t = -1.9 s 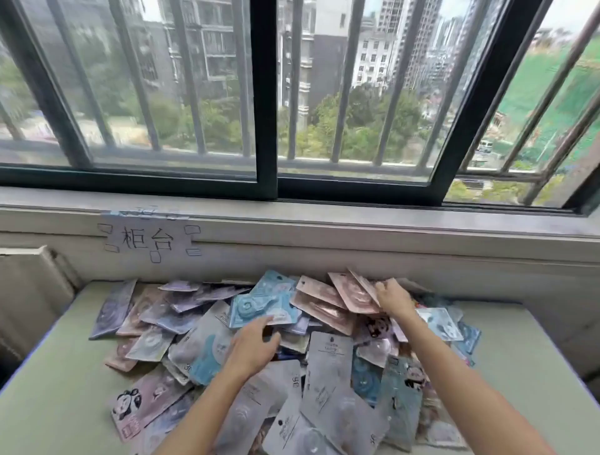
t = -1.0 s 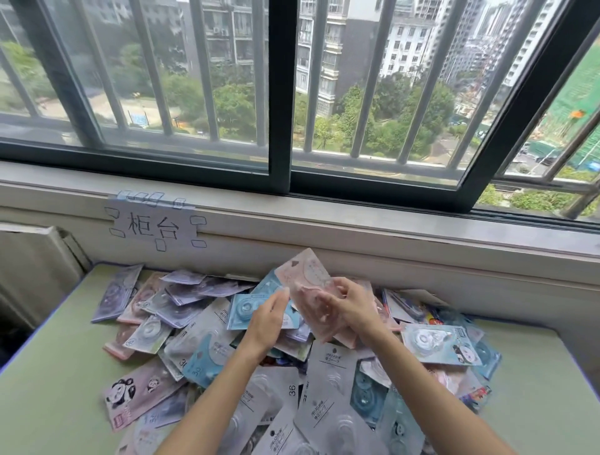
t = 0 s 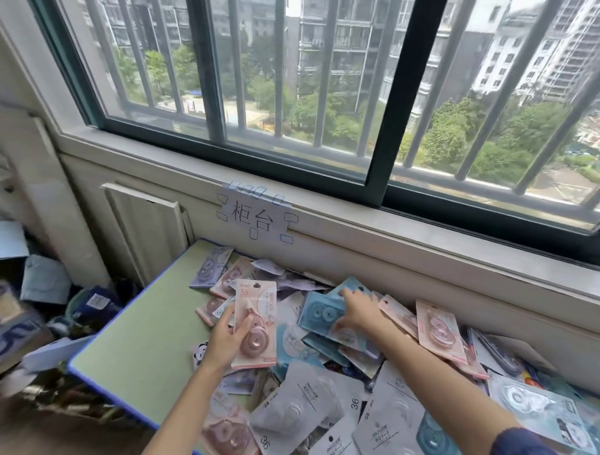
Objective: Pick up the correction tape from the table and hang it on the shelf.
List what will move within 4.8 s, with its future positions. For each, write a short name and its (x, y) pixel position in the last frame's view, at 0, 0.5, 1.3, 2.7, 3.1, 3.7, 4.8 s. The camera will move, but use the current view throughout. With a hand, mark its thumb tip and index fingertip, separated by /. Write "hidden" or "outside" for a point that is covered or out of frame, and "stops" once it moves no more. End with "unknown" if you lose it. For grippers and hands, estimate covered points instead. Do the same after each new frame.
pink correction tape pack: (255, 322) (258, 318) (242, 322) (286, 307) (323, 316) (357, 338) outside
blue correction tape pack: (332, 321) (336, 329) (267, 329) (303, 318) (341, 332) (384, 360) outside
purple correction tape pack: (363, 343) (363, 343) (363, 343) (320, 328) (344, 340) (369, 360) outside
left hand: (254, 319)/(252, 307) (261, 308)/(260, 301) (262, 336)/(256, 325) (319, 331)/(308, 316) (356, 357)/(338, 330) (392, 390)/(373, 354) outside
right hand: (331, 327)/(339, 297) (353, 322)/(336, 306) (329, 290)/(332, 293) (339, 344)/(338, 354) (369, 363)/(367, 371) outside outside

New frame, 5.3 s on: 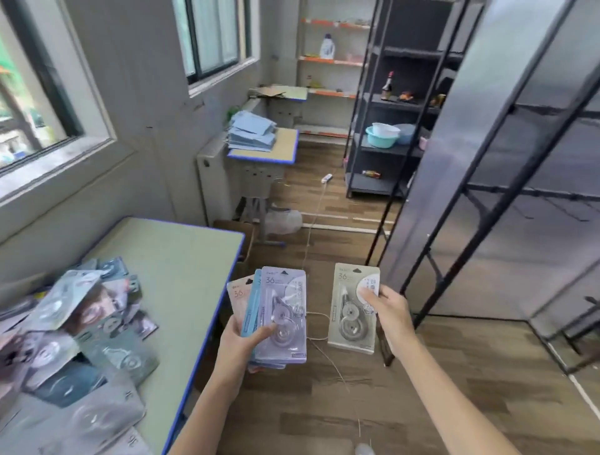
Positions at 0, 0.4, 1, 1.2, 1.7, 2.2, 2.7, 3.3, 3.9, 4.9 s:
pink correction tape pack: (240, 300) (410, 283) outside outside (568, 229) (546, 218) (545, 222) (541, 210) (565, 191) (559, 190)
blue correction tape pack: (252, 308) (442, 298) outside outside outside (588, 220) (586, 221) (582, 211) outside outside
purple correction tape pack: (281, 315) (437, 311) outside outside (590, 253) (558, 237) (552, 237) (553, 228) (582, 206) outside
olive-grey correction tape pack: (354, 308) (519, 338) outside outside outside outside (557, 155) (526, 137) stops
left hand: (280, 329)/(263, 312) (458, 329)/(420, 306) outside outside outside/(570, 247) (598, 244)/(548, 235) outside/(535, 237) (590, 230)/(539, 224) (580, 201)/(577, 204) (571, 197)/(568, 201)
right hand: (360, 291)/(359, 287) (534, 322)/(531, 321) outside outside outside outside (588, 135)/(584, 136) (550, 126)/(549, 135) outside outside

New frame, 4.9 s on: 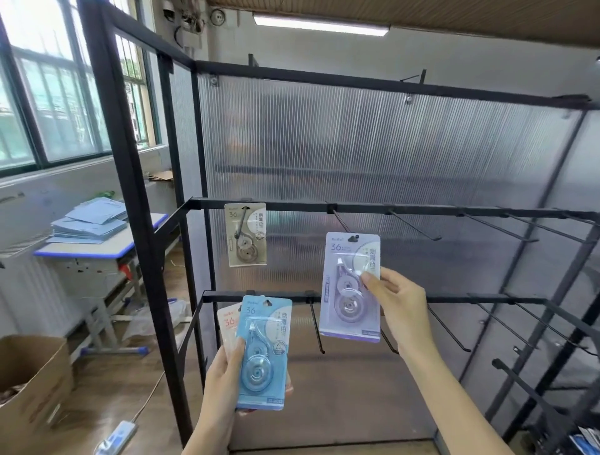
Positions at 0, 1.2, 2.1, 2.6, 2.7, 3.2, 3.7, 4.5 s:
pink correction tape pack: (230, 326) (244, 320) (357, 349) (364, 340) (364, 334) (364, 317) (409, 322) (537, 284)
blue correction tape pack: (262, 353) (277, 353) (445, 293) (421, 274) (411, 265) (389, 242) (384, 238) (384, 238)
purple correction tape pack: (351, 286) (332, 237) stops
left hand: (243, 339)/(254, 342) (257, 337)/(264, 340) (353, 338)/(359, 335) (365, 331)/(366, 325) (366, 324)/(364, 320) (368, 306)/(365, 302) (410, 310)/(408, 308) (466, 244)/(457, 224)
right hand: (364, 276)/(361, 269) (310, 316)/(303, 326) (473, 260)/(464, 262) (443, 245)/(440, 250) (431, 240)/(430, 248) (405, 222)/(403, 235) (436, 287)/(426, 291) (563, 256)/(554, 258)

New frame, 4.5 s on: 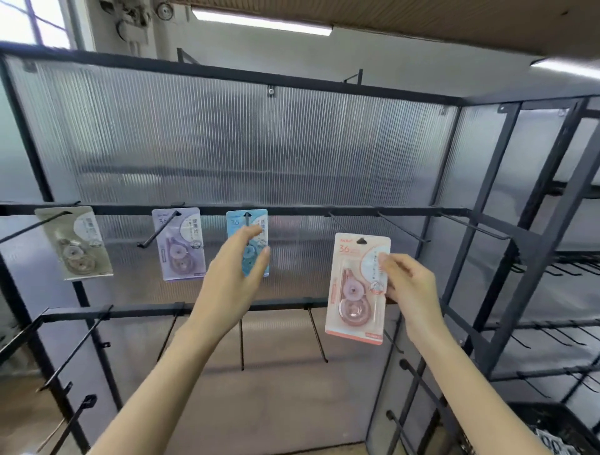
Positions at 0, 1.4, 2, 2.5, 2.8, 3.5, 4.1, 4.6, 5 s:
pink correction tape pack: (358, 288) (330, 242) hidden hidden hidden hidden hidden hidden hidden
left hand: (264, 249)/(262, 226) (215, 332)/(206, 301) outside unknown
right hand: (381, 257)/(375, 260) (298, 309)/(296, 294) outside unknown

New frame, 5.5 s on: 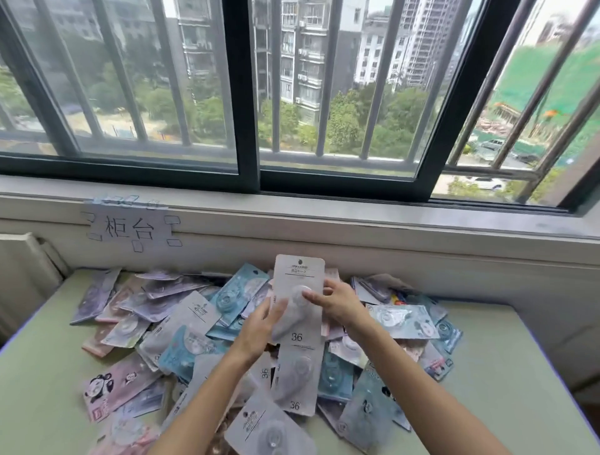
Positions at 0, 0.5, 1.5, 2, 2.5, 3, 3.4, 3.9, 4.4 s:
white correction tape pack: (298, 298) (246, 296) (268, 292) (257, 287) (265, 288) (264, 289) (260, 289) (232, 290) (220, 288)
pink correction tape pack: (332, 278) (321, 285) (301, 296) (285, 303) (293, 305) (292, 306) (281, 295) (248, 299) (235, 297)
teal panda correction tape pack: (403, 321) (403, 321) (403, 321) (393, 320) (398, 320) (381, 282) (307, 308) (276, 309) (266, 309)
left hand: (290, 295)/(294, 298) (252, 306)/(245, 294) (297, 301)/(287, 290) (291, 310)/(279, 298) (293, 307)/(286, 300) (292, 309)/(289, 300) (293, 312)/(284, 304) (274, 325)/(261, 304) (265, 324)/(250, 302)
right hand: (302, 292)/(302, 287) (321, 276)/(344, 277) (303, 297)/(308, 299) (394, 299)/(423, 305) (427, 327)/(443, 328) (416, 261)/(413, 255) (325, 273)/(325, 268) (352, 286)/(360, 289) (346, 312)/(360, 312)

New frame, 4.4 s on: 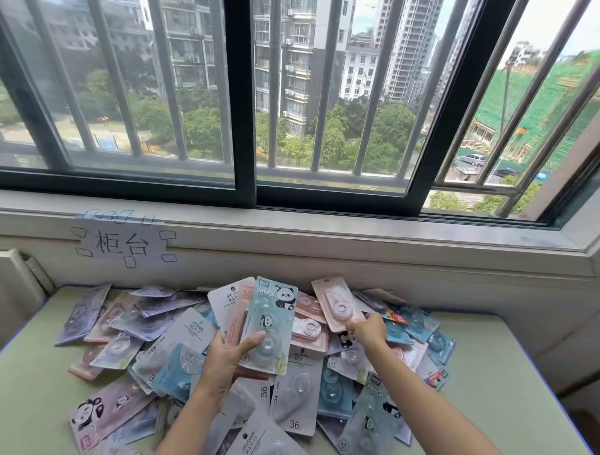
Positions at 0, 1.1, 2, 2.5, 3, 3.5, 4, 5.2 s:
white correction tape pack: (223, 305) (422, 371) hidden hidden hidden hidden hidden hidden
pink correction tape pack: (238, 314) (437, 397) hidden hidden hidden hidden hidden hidden
teal panda correction tape pack: (269, 326) (472, 453) hidden hidden hidden hidden hidden hidden
pink correction tape pack: (338, 303) outside hidden hidden hidden hidden hidden hidden
left hand: (271, 342)/(251, 318) outside/(430, 420) unknown
right hand: (344, 327)/(357, 326) outside unknown

